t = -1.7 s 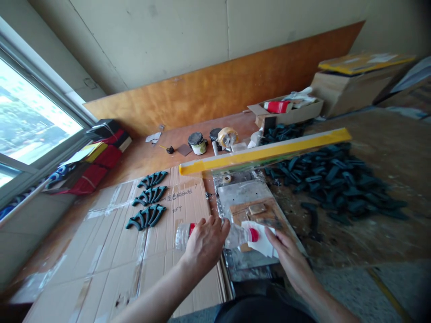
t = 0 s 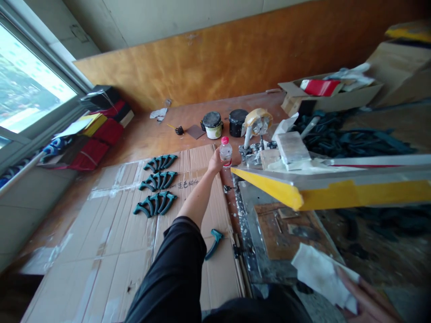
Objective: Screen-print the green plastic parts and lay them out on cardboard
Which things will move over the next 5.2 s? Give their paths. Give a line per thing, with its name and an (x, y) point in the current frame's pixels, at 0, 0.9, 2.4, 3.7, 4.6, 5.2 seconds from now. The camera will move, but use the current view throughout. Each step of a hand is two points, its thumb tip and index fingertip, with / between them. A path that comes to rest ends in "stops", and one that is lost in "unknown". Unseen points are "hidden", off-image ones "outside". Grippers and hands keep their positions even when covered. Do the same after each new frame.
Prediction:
white wiping cloth: (325, 275) (343, 260) (338, 265) (364, 291) (378, 316) (356, 262)
green plastic handle part: (214, 242) (258, 261) (355, 316) (328, 296) (334, 305) (354, 320)
left hand: (226, 158)/(220, 152) (263, 271)/(257, 272) outside (329, 316)/(324, 316) (330, 318)/(326, 314) outside
right hand: (340, 275)/(335, 266) (351, 254)/(338, 245) (321, 253)/(329, 255) (371, 284)/(357, 272) (357, 297)/(367, 299) (340, 258)/(344, 259)

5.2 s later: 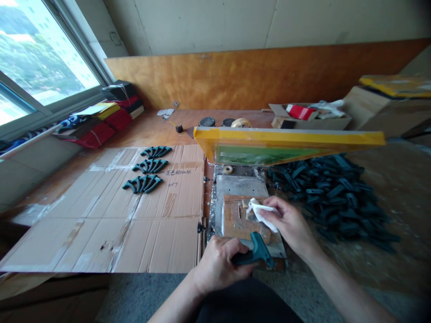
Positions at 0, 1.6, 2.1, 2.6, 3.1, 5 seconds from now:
white wiping cloth: (263, 214) (268, 142) (269, 144) (269, 144) (269, 144) hidden
screen-printing frame with yellow tape: (279, 146) (279, 146) (279, 146) (279, 146) (279, 146) (257, 200)
green plastic handle part: (255, 252) hidden hidden (287, 193) (328, 200) hidden
green plastic handle part: hidden hidden hidden (324, 181) (375, 204) hidden
right hand: (257, 214)/(262, 218) (263, 158)/(259, 156) (285, 155)/(282, 153) (318, 179)/(316, 176) (358, 195)/(345, 195) (276, 196)/(272, 191)

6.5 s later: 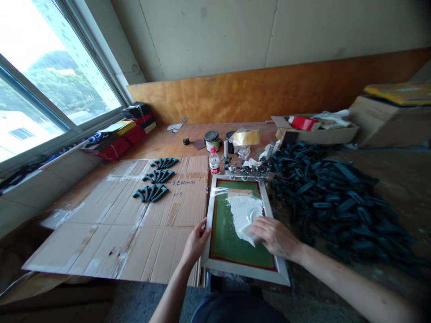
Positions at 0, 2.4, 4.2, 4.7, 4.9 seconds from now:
screen-printing frame with yellow tape: (241, 226) (245, 225) (262, 159) (273, 158) (273, 158)
small ink squeegee: (253, 230) (247, 185) stops
green plastic handle part: hidden hidden (249, 221) (184, 232) (168, 240)
left hand: (210, 228)/(207, 220) (202, 216)/(207, 214) (196, 167)/(205, 167) (190, 230)/(194, 239) (176, 237)/(177, 248)
right hand: (255, 231)/(249, 232) (278, 213)/(269, 210) (259, 220)/(263, 221) (287, 230)/(275, 226) (301, 229)/(293, 226)

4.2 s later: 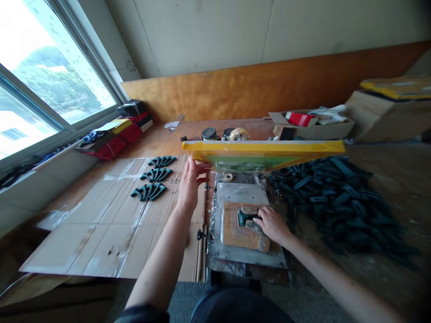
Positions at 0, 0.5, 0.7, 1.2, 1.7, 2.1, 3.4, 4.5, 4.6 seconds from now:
screen-printing frame with yellow tape: (259, 155) (270, 154) (270, 154) (270, 154) (245, 219) (239, 224) (259, 154) (245, 156) (245, 156)
small ink squeegee: (245, 182) (245, 182) (245, 182) (245, 182) (245, 182) (242, 199) hidden hidden hidden
green plastic handle part: (247, 217) (182, 230) (167, 238) (170, 237) (174, 235) stops
green plastic handle part: hidden hidden hidden (246, 219) hidden hidden (246, 218) (168, 240) (172, 242)
left hand: (193, 164)/(202, 165) (188, 227)/(193, 236) (175, 234)/(176, 245) (184, 176)/(190, 176) (198, 211)/(204, 210) (207, 227)/(205, 217) (188, 160)/(200, 160) (169, 238)/(169, 245) (170, 225)/(170, 234)
right hand: (256, 216)/(260, 217) (284, 224)/(273, 222) (298, 223)/(290, 220) (250, 221)/(247, 218) (274, 199)/(269, 194) (247, 205)/(246, 204) (258, 212)/(264, 215) unknown

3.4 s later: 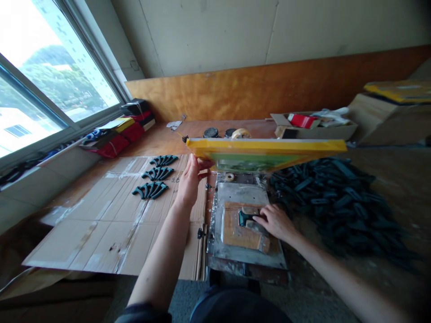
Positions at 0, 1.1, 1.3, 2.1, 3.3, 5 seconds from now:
screen-printing frame with yellow tape: (261, 154) (247, 156) (247, 156) (243, 219) (241, 222) (243, 156)
small ink squeegee: hidden hidden hidden (248, 182) (247, 197) hidden
green plastic handle part: (247, 218) (167, 238) stops
green plastic handle part: hidden hidden (326, 205) hidden hidden (167, 244)
left hand: (191, 158)/(203, 159) (170, 236)/(170, 242) (171, 223)/(171, 232) (199, 210)/(205, 210) (207, 225)/(204, 214) (171, 230)/(168, 242)

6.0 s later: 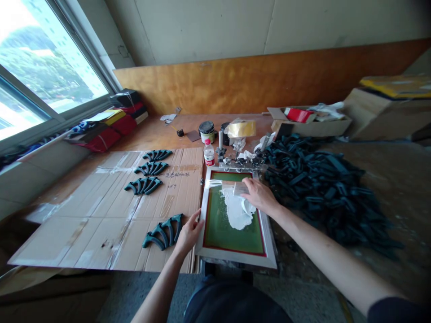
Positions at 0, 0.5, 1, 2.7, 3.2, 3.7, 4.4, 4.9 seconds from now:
screen-printing frame with yellow tape: (235, 215) (235, 215) (236, 215) (257, 152) (257, 152) (257, 152) (270, 154) (236, 216)
small ink squeegee: (241, 188) (245, 210) (243, 180) hidden hidden hidden hidden (241, 188)
green plastic handle part: (178, 225) (178, 225) (178, 225) (178, 225) (173, 224) (147, 202) (147, 206) (147, 206)
green plastic handle part: (170, 230) (170, 230) (170, 230) (170, 230) (162, 228) (137, 201) (140, 205) (140, 205)
green plastic handle part: (163, 234) (163, 234) (163, 234) (163, 234) (155, 229) (130, 200) (133, 205) (133, 205)
green plastic handle part: (154, 240) (154, 240) (154, 240) (154, 240) (146, 236) (122, 203) (126, 207) (126, 207)
green plastic handle part: hidden hidden hidden (146, 244) (141, 247) (116, 209) (117, 212) (117, 212)
green plastic handle part: hidden hidden hidden (280, 210) (260, 212) (241, 214) (242, 212) hidden
left hand: (203, 221)/(200, 212) (202, 221)/(201, 213) (198, 211)/(199, 204) (163, 242)/(156, 243) (176, 233)/(167, 231) (145, 212)/(141, 207) (180, 150)/(202, 161) (205, 217)/(200, 207)
right hand: (244, 194)/(243, 185) (253, 216)/(247, 219) (246, 180)/(243, 166) (278, 213)/(281, 207) unknown

